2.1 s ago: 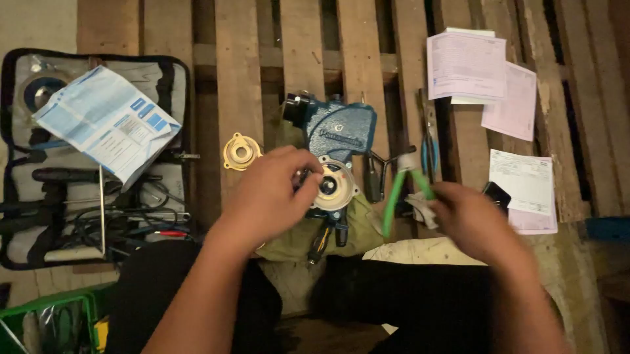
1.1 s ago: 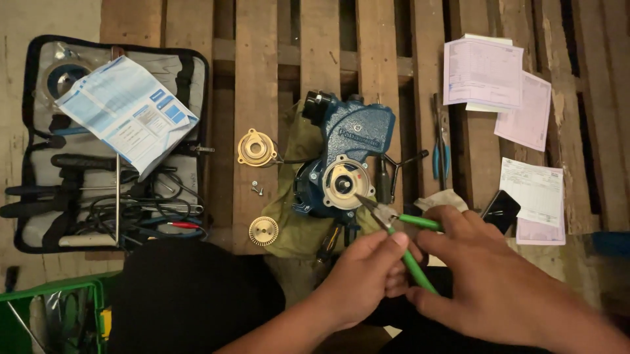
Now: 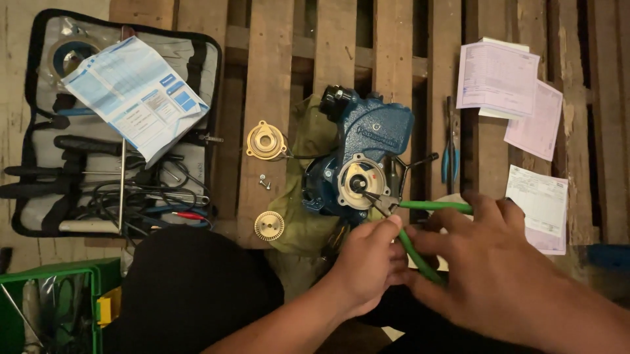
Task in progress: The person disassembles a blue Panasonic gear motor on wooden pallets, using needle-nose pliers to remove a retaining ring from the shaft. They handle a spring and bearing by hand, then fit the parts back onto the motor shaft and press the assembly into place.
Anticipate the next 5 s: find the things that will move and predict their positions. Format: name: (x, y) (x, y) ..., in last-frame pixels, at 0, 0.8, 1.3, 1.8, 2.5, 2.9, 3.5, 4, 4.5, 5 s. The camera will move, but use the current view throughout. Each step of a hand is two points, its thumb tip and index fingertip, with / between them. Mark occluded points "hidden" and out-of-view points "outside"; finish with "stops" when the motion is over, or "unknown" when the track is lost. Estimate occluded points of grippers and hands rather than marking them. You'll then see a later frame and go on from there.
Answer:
green-handled snap ring pliers: (402, 218) (398, 220) (410, 234) (403, 233) (396, 219) (394, 212) (392, 215) (396, 219) (396, 218) (391, 214)
left hand: (398, 218)/(403, 236) (394, 220)/(382, 244) (411, 242)/(384, 269) (403, 238)/(409, 265) (390, 217)/(406, 242) (389, 207)/(407, 222) (383, 208)/(396, 234) (389, 216)/(403, 240) (387, 212)/(402, 238) (383, 213)/(400, 232)
right hand: (405, 281)/(405, 248) (386, 308)/(399, 227) (454, 274)/(472, 274) (416, 292)/(434, 251) (407, 277)/(408, 245) (404, 272)/(394, 222) (393, 262)/(393, 246) (396, 265)/(410, 268) (397, 272)/(405, 268) (395, 262)/(406, 255)

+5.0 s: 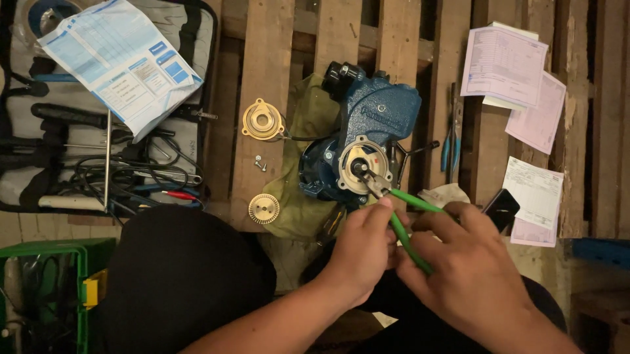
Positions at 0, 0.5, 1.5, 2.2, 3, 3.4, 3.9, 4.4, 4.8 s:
green-handled snap ring pliers: (396, 203) (399, 203) (400, 205) (399, 208) (412, 204) (396, 191) (370, 165) (238, 81) (244, 77)
dark pliers with blue handles: hidden hidden hidden hidden outside outside (343, 345) (446, 201) (416, 204)
left hand: (387, 201)/(403, 222) (390, 201)/(407, 225) (392, 199)/(407, 225) (395, 203)/(407, 233) (410, 221)/(379, 234) (393, 203)/(369, 220) (353, 176)/(335, 201) (229, 97)/(256, 125) (236, 93)/(259, 120)
right hand: (398, 252)/(410, 245) (403, 254)/(411, 252) (406, 253)/(418, 254) (402, 260)/(408, 251) outside outside outside/(310, 335) (430, 247)/(454, 198) (431, 241)/(435, 222)

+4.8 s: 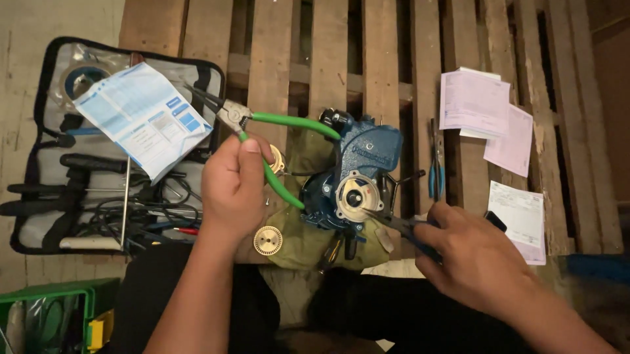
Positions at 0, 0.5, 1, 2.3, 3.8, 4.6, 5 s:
green-handled snap ring pliers: (256, 130) (264, 130) (268, 132) (278, 135) stops
dark pliers with blue handles: (406, 227) (401, 225) (395, 215) (386, 212) (385, 213) (387, 215) (388, 218)
left hand: (250, 143)/(268, 163) (259, 144)/(275, 162) (264, 144)/(277, 165) (273, 148)/(283, 169) (280, 148)/(288, 169) stops
right hand: (421, 260)/(423, 243) (413, 255)/(419, 237) (395, 246)/(404, 224) (378, 235)/(404, 229) (377, 234)/(405, 232) (383, 239)/(412, 237) (383, 243)/(410, 241)

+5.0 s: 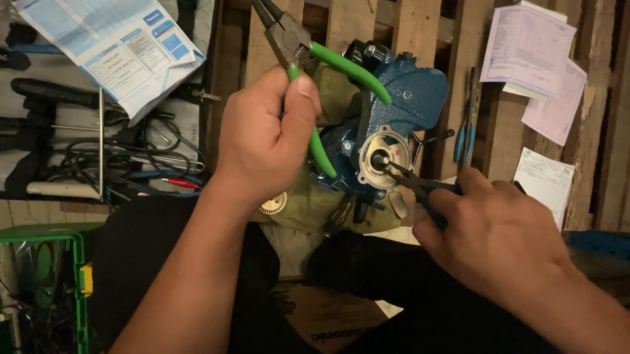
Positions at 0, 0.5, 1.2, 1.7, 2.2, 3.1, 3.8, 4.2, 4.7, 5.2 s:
green-handled snap ring pliers: (307, 62) (308, 60) (318, 65) (341, 54) (366, 62) (374, 70) (370, 68) (364, 67) stops
dark pliers with blue handles: (423, 188) (431, 191) (430, 173) (419, 162) (415, 161) (420, 168) (434, 172) (438, 176) (421, 164) (422, 171)
left hand: (305, 85)/(308, 118) (304, 84)/(303, 118) (315, 88)/(320, 117) (349, 81)/(369, 94) (370, 87)/(389, 99) (379, 98)/(390, 108) (376, 97)/(389, 105) (368, 90)/(383, 102) stops
right hand: (415, 217)/(447, 216) (435, 221)/(452, 212) (409, 205)/(456, 200) (424, 191)/(452, 177) (430, 169)/(449, 183) (438, 181)/(452, 191) (442, 200)/(454, 184) (443, 213)/(464, 196) (439, 182)/(446, 188) (423, 198)/(444, 190)

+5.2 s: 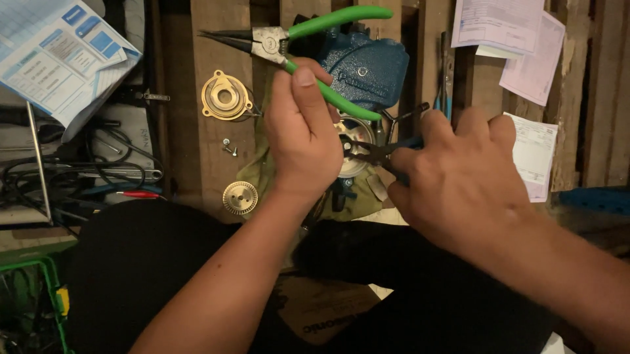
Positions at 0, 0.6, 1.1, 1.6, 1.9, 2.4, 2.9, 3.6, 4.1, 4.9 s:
green-handled snap ring pliers: (293, 48) (294, 47) (294, 47) (294, 42) (296, 40) (291, 31) (324, 30) outside outside outside
dark pliers with blue handles: (386, 155) (389, 161) (393, 168) (396, 168) (398, 167) (418, 162) (402, 157) (468, 127) (392, 141) (385, 143)
small black ring bearing: (345, 146) (346, 145) (347, 144) (348, 144) (349, 143) (382, 138) (346, 139) (275, 121) stops
left hand: (301, 77)/(326, 87) (300, 79)/(326, 87) (302, 77)/(327, 85) (300, 71)/(328, 84) (303, 68)/(329, 81) (298, 58)/(330, 70) (328, 57)/(355, 75) (240, 19)/(278, 38) (251, 6)/(289, 40) (241, 11)/(282, 42)
right hand: (388, 184)/(410, 173) (387, 183)/(416, 186) (393, 193)/(410, 191) (399, 197)/(411, 191) (398, 196)/(410, 188) (419, 188)/(433, 194) (399, 180)/(424, 178) (453, 138)/(456, 131) (393, 155)/(392, 156) (378, 165)/(394, 150)

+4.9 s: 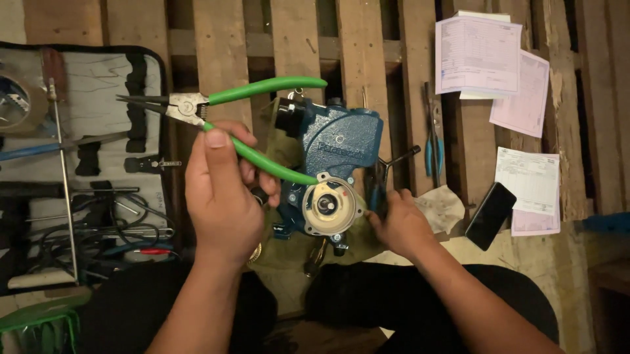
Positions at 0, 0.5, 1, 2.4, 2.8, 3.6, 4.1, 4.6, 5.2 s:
green-handled snap ring pliers: (213, 111) (196, 120) (192, 118) (187, 117) (189, 116) (200, 119) (250, 158) (250, 205) (289, 253)
dark pliers with blue handles: (375, 192) hidden hidden (358, 218) (358, 218) hidden hidden hidden hidden
small black ring bearing: (259, 197) (244, 204) (241, 201) (237, 200) (241, 198) hidden hidden hidden hidden
left hand: (215, 134)/(252, 145) (197, 144)/(239, 152) (193, 142)/(237, 150) (189, 141)/(234, 148) (193, 138)/(235, 147) (196, 143)/(250, 157) (232, 172)/(283, 187) (231, 218)/(269, 232) (268, 261)/(311, 272)
right hand: (370, 214)/(385, 196) (345, 228)/(325, 214) (338, 217)/(328, 214) (335, 165)/(368, 183) (345, 190)/(358, 191) (328, 208)/(333, 203) (325, 204)/(346, 205) (292, 353)/(285, 333) (394, 335)/(394, 304)

